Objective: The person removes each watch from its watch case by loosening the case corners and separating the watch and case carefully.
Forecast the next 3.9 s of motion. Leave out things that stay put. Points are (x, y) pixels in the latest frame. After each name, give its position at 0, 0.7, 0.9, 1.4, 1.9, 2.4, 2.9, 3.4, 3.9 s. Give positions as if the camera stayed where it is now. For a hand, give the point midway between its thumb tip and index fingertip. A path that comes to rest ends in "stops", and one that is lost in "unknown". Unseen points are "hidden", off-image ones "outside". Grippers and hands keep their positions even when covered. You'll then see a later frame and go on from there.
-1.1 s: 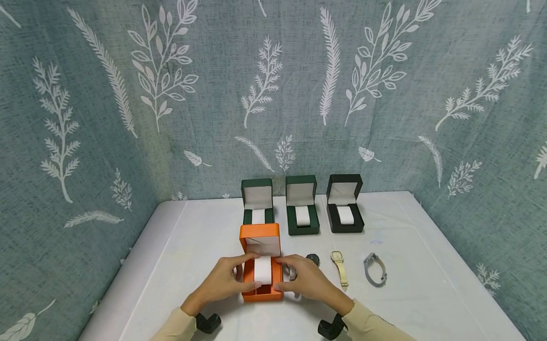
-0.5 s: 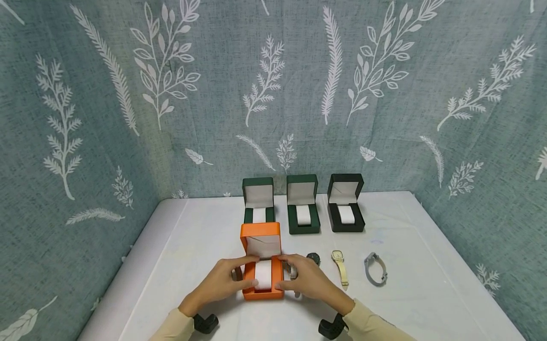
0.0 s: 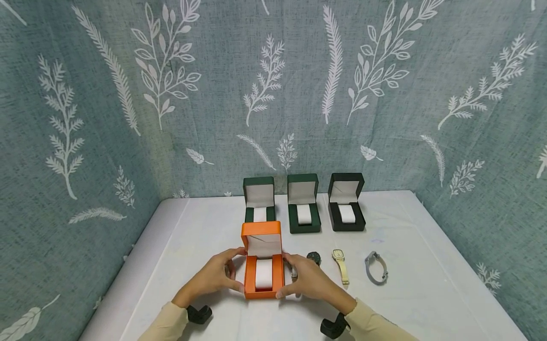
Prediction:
orange watch box with white cushion: (263, 260) (263, 259) (261, 254) (253, 243) (245, 238) (228, 222) (213, 213) stops
left hand: (240, 266) (242, 270) (240, 265) (231, 256) (225, 251) (209, 235) (195, 225) stops
right hand: (273, 270) (271, 270) (270, 267) (263, 255) (255, 248) (238, 233) (221, 224) stops

